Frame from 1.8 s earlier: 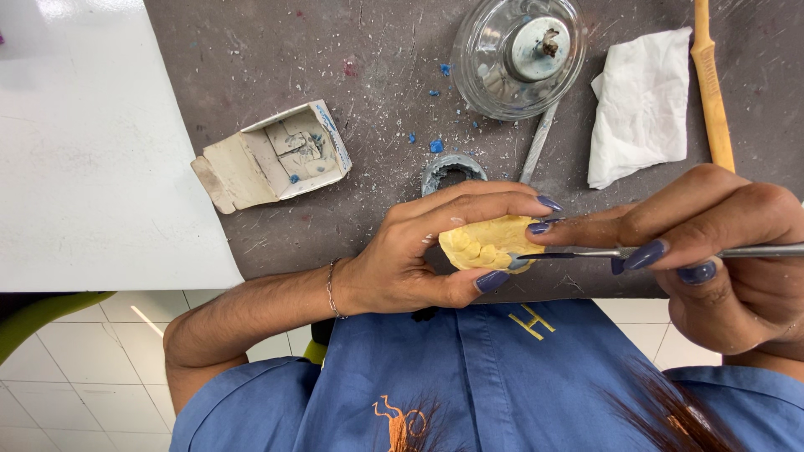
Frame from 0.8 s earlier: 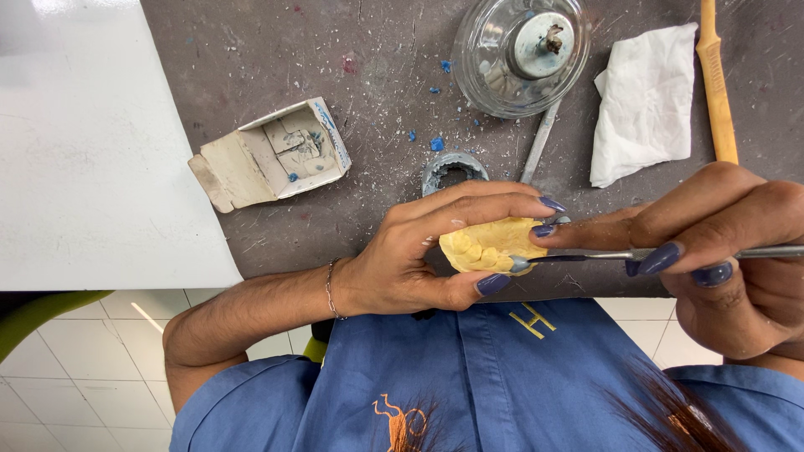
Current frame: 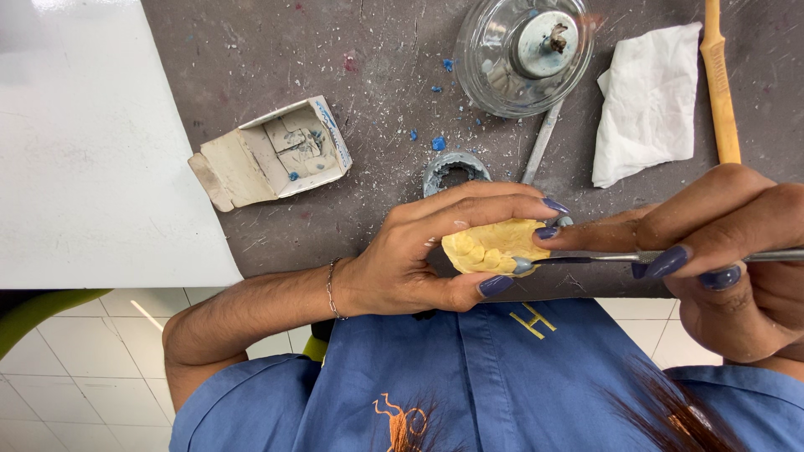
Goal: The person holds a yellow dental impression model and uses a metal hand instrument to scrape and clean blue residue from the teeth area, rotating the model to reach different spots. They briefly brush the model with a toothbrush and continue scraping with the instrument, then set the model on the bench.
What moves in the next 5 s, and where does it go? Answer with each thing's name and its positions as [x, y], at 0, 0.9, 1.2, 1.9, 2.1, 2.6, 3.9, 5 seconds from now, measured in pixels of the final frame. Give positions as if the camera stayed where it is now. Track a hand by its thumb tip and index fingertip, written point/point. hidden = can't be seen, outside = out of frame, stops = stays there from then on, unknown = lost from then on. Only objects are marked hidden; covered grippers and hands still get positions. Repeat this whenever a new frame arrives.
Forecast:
double-ended metal wax carver: [721, 257] [710, 259] [717, 256] [722, 257] [698, 284] [697, 307] [694, 294] [693, 293]
left hand: [476, 310]/[523, 224] [487, 298]/[523, 221] [485, 302]/[524, 224] [484, 285]/[523, 216] [489, 276]/[528, 214] [493, 290]/[527, 216] stops
right hand: [708, 280]/[680, 239] [690, 280]/[662, 250] [695, 277]/[671, 240] [718, 287]/[676, 255] [674, 290]/[679, 249] [652, 297]/[598, 266] [654, 299]/[643, 268] [666, 287]/[651, 266]

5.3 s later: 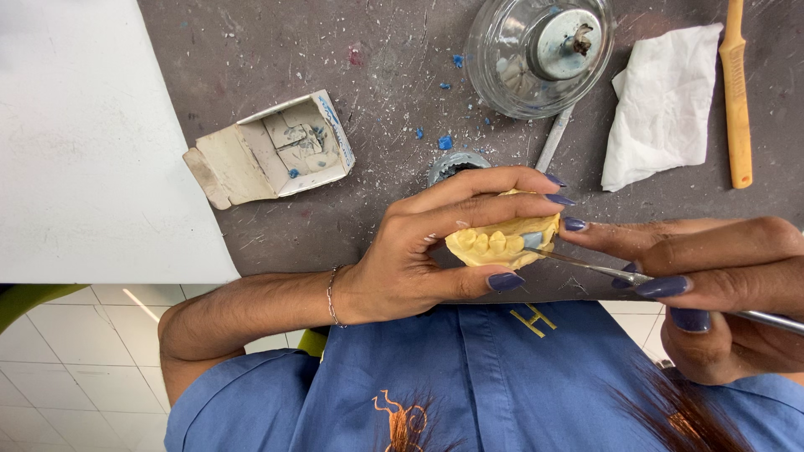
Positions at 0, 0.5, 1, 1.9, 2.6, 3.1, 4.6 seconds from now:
yellow dental model with a gray-blue wax tooth: [504, 240] [506, 248] [508, 249] [513, 213] [498, 187] [479, 211] [529, 265]
double-ended metal wax carver: [700, 300] [718, 287] [706, 319] [653, 244] [695, 235] [667, 237] [687, 301]
left hand: [499, 286]/[535, 217] [500, 299]/[533, 226] [501, 298]/[537, 224] [496, 258]/[529, 162] [464, 212]/[514, 111] [479, 227]/[453, 176] [506, 296]/[504, 268]
right hand: [655, 302]/[646, 290] [667, 292]/[688, 265] [673, 312]/[604, 267] [545, 233]/[622, 235] [606, 225]/[671, 224] [530, 241]/[580, 239] [584, 257]/[612, 265]

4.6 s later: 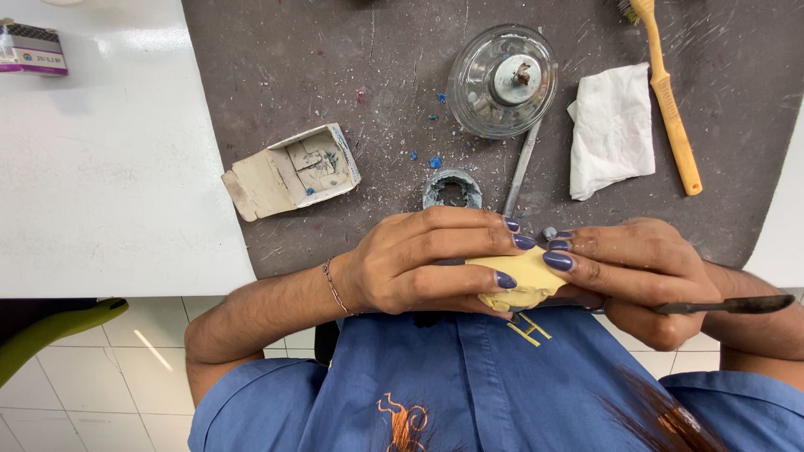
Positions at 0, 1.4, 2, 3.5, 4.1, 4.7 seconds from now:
yellow dental model with a gray-blue wax tooth: [521, 276] [526, 239] [510, 244] [498, 266] [492, 267] [517, 293]
double-ended metal wax carver: [672, 308] [651, 220] [621, 220] [647, 158] [715, 282] [622, 372]
left hand: [501, 305]/[493, 271] [509, 292]/[525, 229] [493, 304]/[512, 207] [447, 278]/[533, 227] [451, 301]/[511, 215] [475, 318]/[525, 235]
right hand: [575, 272]/[600, 277] [558, 253]/[615, 244] [548, 245]/[603, 244] [594, 138]/[617, 126] [644, 237]/[666, 226] [580, 350]/[617, 350]

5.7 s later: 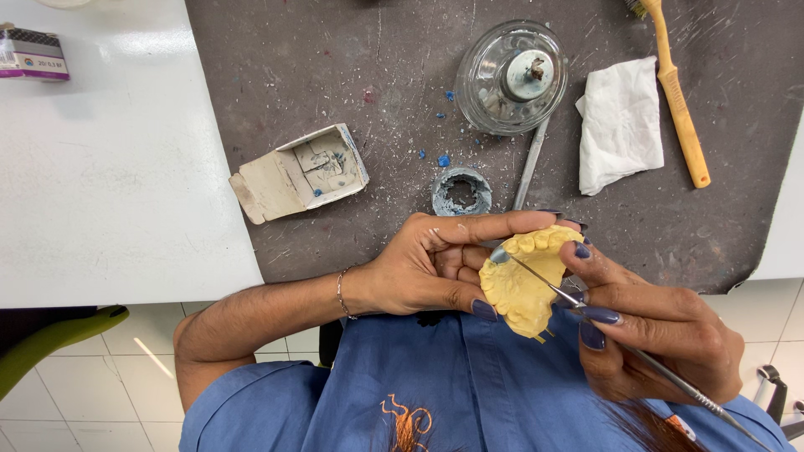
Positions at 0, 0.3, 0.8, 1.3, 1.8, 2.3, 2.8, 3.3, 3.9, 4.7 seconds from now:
yellow dental model with a gray-blue wax tooth: [526, 276] [527, 277] [527, 281] [527, 297] [525, 328] [523, 318] [521, 291] [522, 291] [521, 293] [521, 298]
double-ended metal wax carver: [638, 353] [639, 352] [641, 356] [733, 296] [635, 178] [629, 177] [638, 381] [618, 375] [617, 375] [628, 379]
left hand: [490, 306]/[539, 215] [489, 305]/[533, 219] [491, 308]/[535, 223] [488, 326]/[543, 243] [477, 351]/[547, 285] [473, 343]/[545, 271] [477, 320]/[531, 237] [483, 322]/[531, 238] [483, 320]/[530, 241] [484, 324]/[531, 245]
right hand: [585, 333]/[616, 316] [588, 328]/[623, 314] [584, 335]/[625, 320] [657, 248]/[702, 244] [584, 140]/[603, 138] [579, 150]/[602, 148] [589, 367]/[621, 358] [568, 380]/[590, 349] [564, 370]/[593, 345] [582, 377]/[607, 350]

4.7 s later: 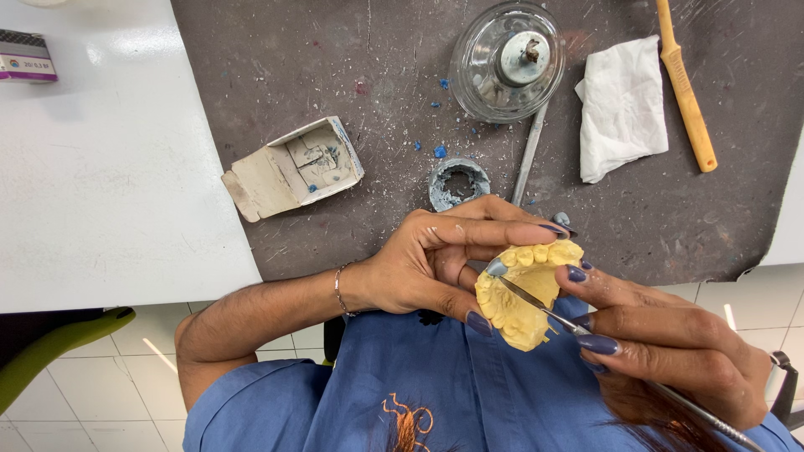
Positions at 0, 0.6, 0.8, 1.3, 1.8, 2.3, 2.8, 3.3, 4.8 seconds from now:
double-ended metal wax carver: [634, 369] [636, 373] [636, 374] [637, 377] [640, 376] [645, 376] [646, 375] [648, 376] [650, 348]
left hand: [486, 317]/[533, 235] [486, 326]/[534, 246] [485, 327]/[534, 248] [486, 328]/[535, 249] [488, 328]/[535, 249] [489, 330]/[538, 253] [493, 329]/[536, 253] [493, 327]/[536, 251] [481, 314]/[526, 233]
right hand: [587, 368]/[612, 341] [596, 376]/[619, 347] [595, 371]/[616, 345] [602, 385]/[619, 349] [618, 392]/[621, 353] [621, 394]/[626, 358] [608, 389]/[619, 351] [604, 389]/[615, 354] [604, 349]/[601, 327]

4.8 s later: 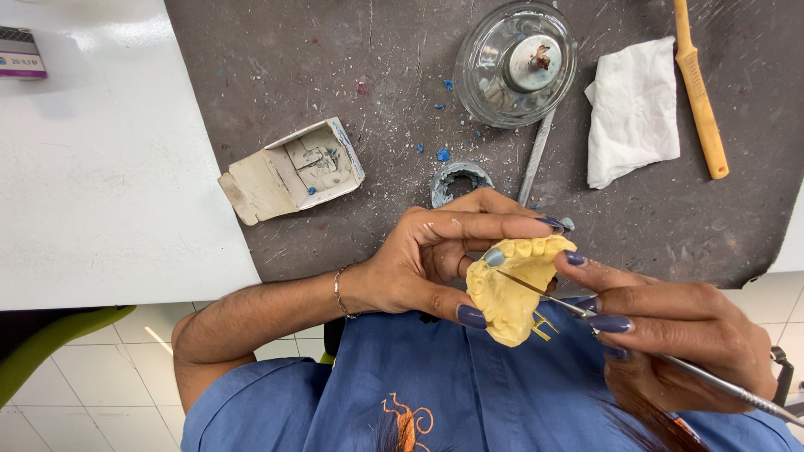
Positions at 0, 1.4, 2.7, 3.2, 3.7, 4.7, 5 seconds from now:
double-ended metal wax carver: [651, 352] [659, 362] [707, 334] [658, 177] [655, 353] [639, 358] [642, 362]
left hand: [482, 318]/[529, 235] [482, 327]/[534, 246] [484, 331]/[536, 247] [471, 304]/[538, 249] [490, 309]/[529, 225] stops
right hand: [604, 351]/[602, 329] [630, 390]/[620, 345] [641, 316]/[634, 289] [611, 146]/[626, 126] [605, 338]/[624, 320] [591, 347]/[619, 333] [601, 366]/[620, 336]

